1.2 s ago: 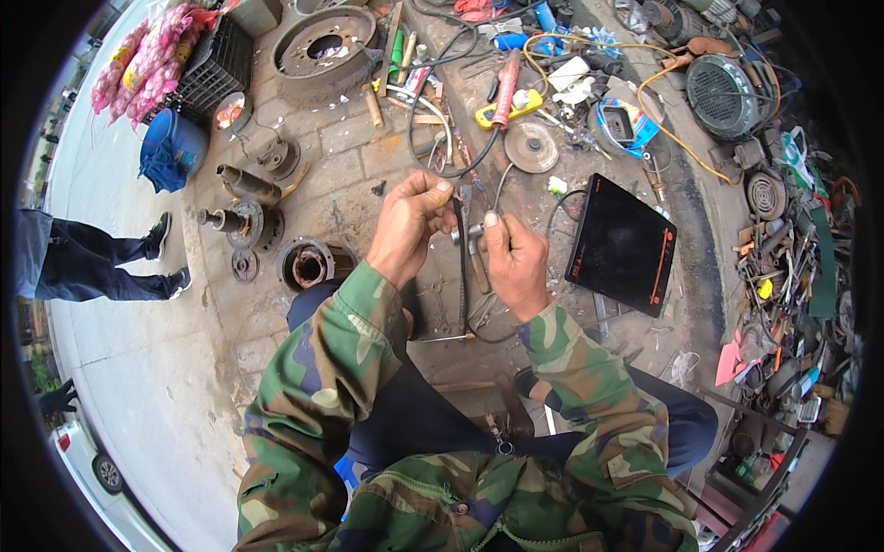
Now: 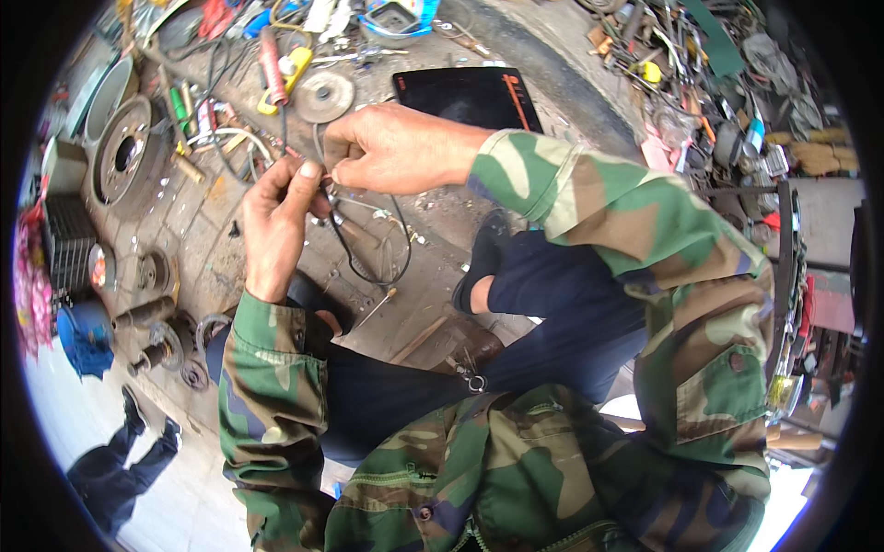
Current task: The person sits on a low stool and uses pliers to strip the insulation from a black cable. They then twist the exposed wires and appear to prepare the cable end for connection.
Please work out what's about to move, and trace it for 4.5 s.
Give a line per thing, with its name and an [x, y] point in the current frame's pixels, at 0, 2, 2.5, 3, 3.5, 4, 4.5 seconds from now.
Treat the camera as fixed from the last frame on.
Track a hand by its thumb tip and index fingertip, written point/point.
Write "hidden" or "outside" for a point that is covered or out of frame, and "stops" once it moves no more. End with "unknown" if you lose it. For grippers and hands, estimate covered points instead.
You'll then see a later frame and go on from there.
black power cable: [373, 280] [411, 279] [414, 280] [408, 271] [386, 282] [442, 213] [427, 227]
teal-handled needle-nose pliers: hidden [449, 188] [434, 180] [426, 175] [403, 189] [365, 207] [349, 216]
left hand: [310, 166]/[321, 180] [362, 140]/[366, 149] [400, 130]/[404, 144] [406, 128]/[406, 143] [390, 129]/[386, 141] [345, 142]/[355, 148] [316, 155]/[342, 165]
right hand: [347, 170]/[359, 158] [467, 214]/[477, 196] [446, 221]/[458, 201] [431, 214]/[445, 194] [391, 207]/[398, 208] [347, 222]/[345, 236] [339, 235]/[336, 248]

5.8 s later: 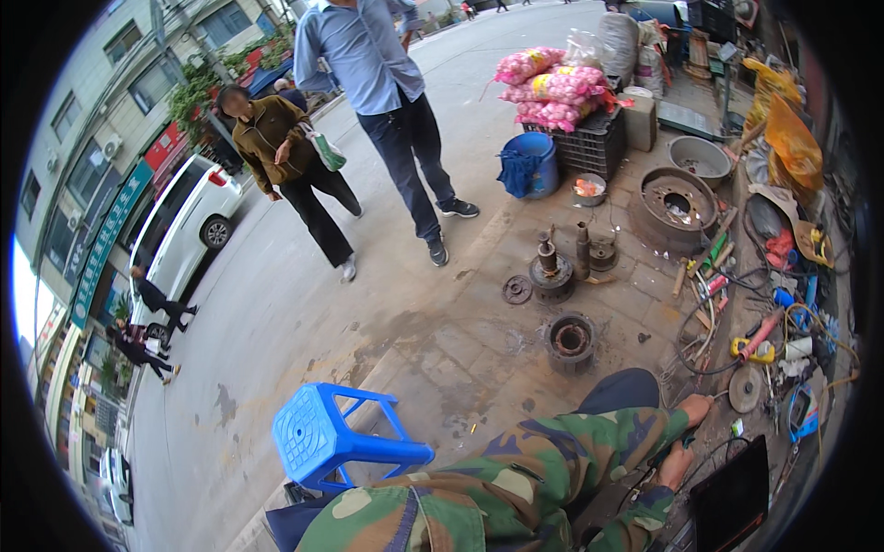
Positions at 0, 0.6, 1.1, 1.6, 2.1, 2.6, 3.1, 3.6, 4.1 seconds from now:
black power cable: [649, 472] hidden hidden [655, 519] [624, 484] [620, 496] [647, 470] [672, 442] [637, 501]
teal-handled needle-nose pliers: [685, 440] hidden hidden hidden [684, 443] [680, 450] [675, 447] [672, 453] [724, 456]
left hand: [711, 397]/[706, 407] [699, 382]/[701, 395] [697, 384]/[699, 393] [712, 392]/[704, 405] [717, 409]/[714, 414] [712, 408]/[715, 414] [705, 409]/[716, 406] [698, 416]/[702, 412] [709, 421]/[714, 422]
right hand: [678, 433]/[674, 431] [670, 426]/[669, 420] [666, 429]/[670, 422] [666, 433]/[673, 429] [675, 441]/[681, 436] [671, 448]/[675, 444] [664, 453]/[680, 454] [659, 458]/[671, 459] [711, 453]/[713, 461]

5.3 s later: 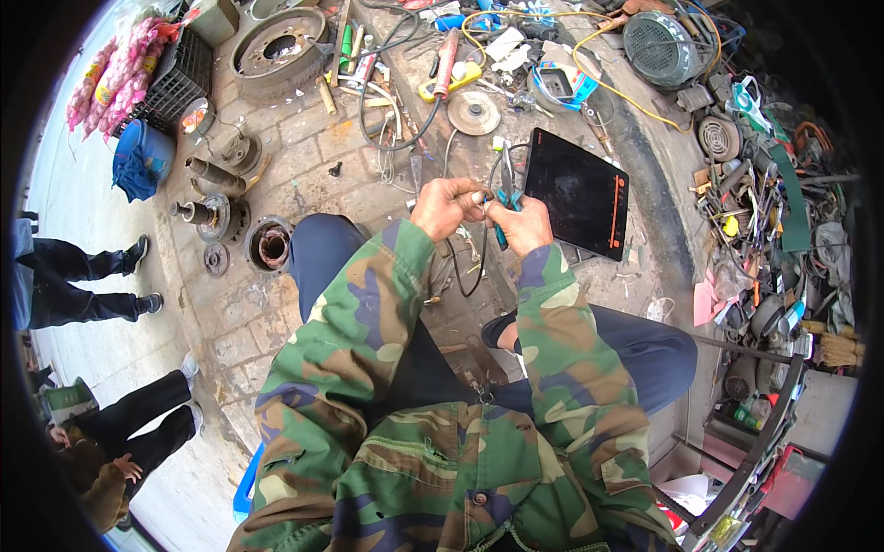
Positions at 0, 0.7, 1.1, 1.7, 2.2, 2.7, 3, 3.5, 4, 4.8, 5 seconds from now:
black power cable: [466, 294] [468, 294] [466, 292] [470, 291] [457, 264] [451, 262] [452, 264] [474, 289] [462, 283] [467, 290] [470, 298]
teal-handled needle-nose pliers: [507, 196] [515, 199] [495, 196] [486, 195] [474, 199] [487, 198] [490, 198] [516, 188] [517, 178] [536, 181] [542, 185]
left hand: [480, 195]/[486, 194] [475, 187]/[480, 190] [476, 190]/[476, 188] [465, 184]/[461, 193] [454, 178]/[457, 192] [465, 170]/[471, 183] [468, 186]/[471, 198] [478, 191]/[475, 197] [497, 205]/[494, 209] [504, 204]/[503, 212] [498, 185]/[495, 196]
right hand: [488, 206]/[491, 211] [489, 201]/[495, 206] [477, 203]/[478, 204] [467, 201]/[463, 203] [454, 208]/[453, 209] [469, 200]/[474, 198] [474, 200]/[481, 199] [491, 191]/[499, 188] [498, 184]/[503, 185] [518, 180]/[516, 189] [528, 180]/[522, 196]

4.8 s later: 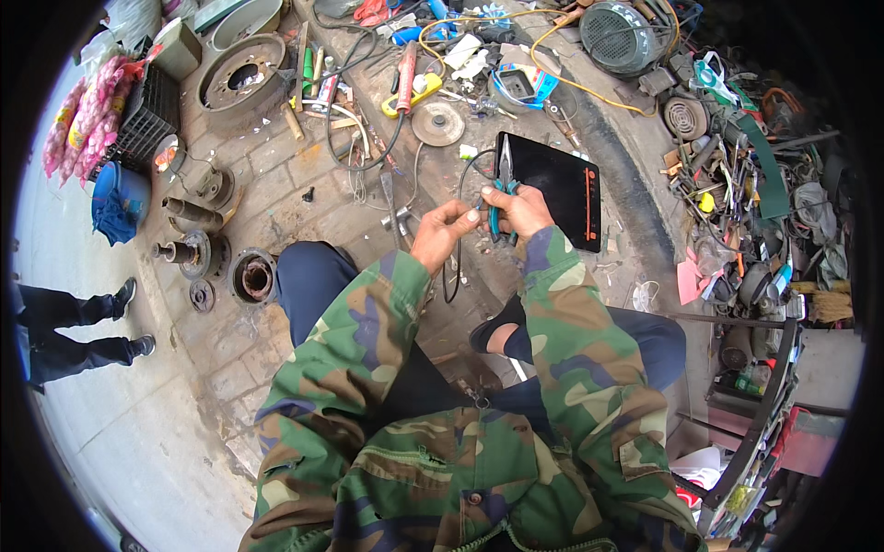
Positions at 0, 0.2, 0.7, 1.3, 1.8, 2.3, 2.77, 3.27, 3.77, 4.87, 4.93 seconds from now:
black power cable: [449, 301] [452, 309] [442, 315] [446, 301] [434, 293] [447, 296] [446, 298] [452, 302] [443, 302] [433, 297] [431, 297]
teal-handled needle-nose pliers: [504, 186] [511, 189] [508, 184] [473, 177] [502, 161] [508, 158] [504, 155] [502, 157] [503, 164] [505, 177] [506, 178]
left hand: [475, 213]/[475, 220] [467, 195]/[465, 205] [469, 164]/[470, 176] [469, 151]/[465, 160] [484, 141]/[482, 152] [487, 139]/[489, 150] [480, 135]/[482, 146] [475, 131]/[480, 146] [477, 139]/[484, 151] [481, 157]/[481, 168] [483, 161]/[482, 172]
right hand: [486, 188]/[485, 196] [496, 186]/[491, 203] [499, 196]/[489, 194] [483, 195]/[478, 175] [493, 181]/[494, 177] [509, 184]/[496, 158] [507, 182]/[492, 147] [507, 189]/[485, 157] [509, 190]/[492, 155] [500, 195]/[511, 190] [508, 194]/[518, 190]

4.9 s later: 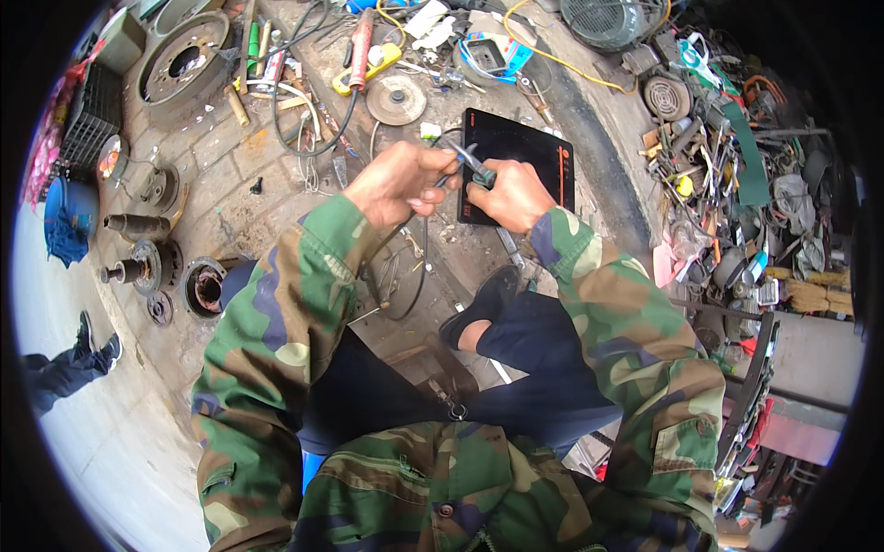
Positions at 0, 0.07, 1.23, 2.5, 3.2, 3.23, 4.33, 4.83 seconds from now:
teal-handled needle-nose pliers: [477, 168] [477, 168] [454, 160] [485, 139] [427, 221] [429, 213] [459, 164] [445, 143]
left hand: [450, 150]/[450, 163] [453, 155]/[452, 168] [429, 160]/[444, 154] [423, 134]/[422, 137] [404, 127]/[403, 133] [406, 129]/[406, 135] [420, 127]/[424, 132] [431, 136]/[435, 141]
right hand: [471, 190]/[483, 183] [481, 188]/[491, 181] [468, 173]/[465, 142] [460, 143]/[457, 160] [427, 243]/[413, 235] [427, 240]/[411, 230] [458, 190]/[452, 168] [444, 163]/[447, 143]

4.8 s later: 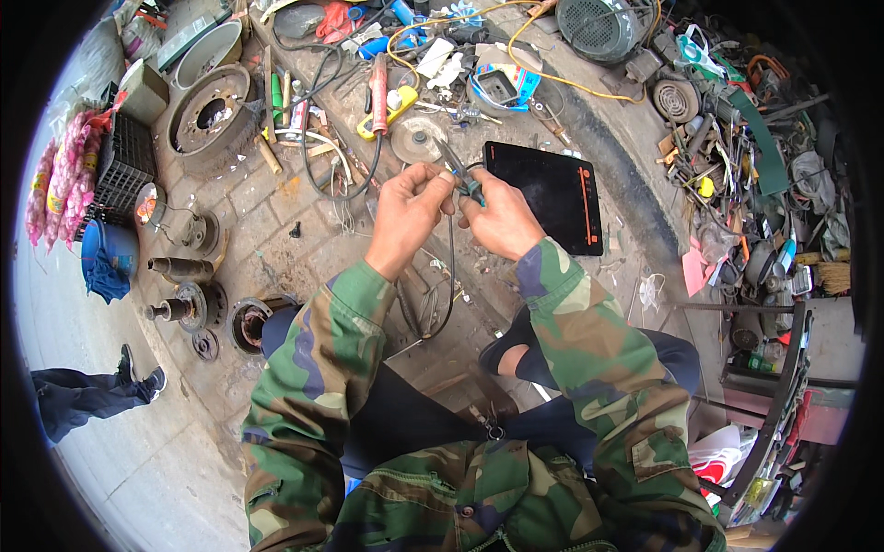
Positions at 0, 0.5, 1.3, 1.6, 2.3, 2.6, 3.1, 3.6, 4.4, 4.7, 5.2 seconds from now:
black power cable: [428, 337] [433, 338] [452, 333] [440, 332] [450, 338] [454, 341] [457, 340] [451, 339] [445, 334] stops
teal-handled needle-nose pliers: [466, 182] [461, 183] [497, 164] [513, 176] [479, 175] [517, 158] [467, 200] [451, 198] [452, 188] [451, 185] [508, 180]
left hand: [450, 179]/[455, 182] [448, 175]/[450, 185] [450, 196]/[442, 204] [447, 184]/[444, 192] [471, 187]/[470, 175] [467, 183]/[463, 178] [434, 175]/[429, 175] [432, 177]/[425, 176] [440, 184]/[434, 181] [442, 185]/[437, 188] [443, 185]/[435, 191]
right hand: [466, 201]/[467, 181] [463, 203]/[465, 181] [491, 186]/[505, 186] [497, 193]/[502, 192] [465, 182]/[483, 166] [483, 171]/[484, 165] [458, 217]/[460, 205] [443, 220]/[446, 204] [448, 210]/[454, 191] [444, 201]/[460, 198] [502, 207]/[512, 198]

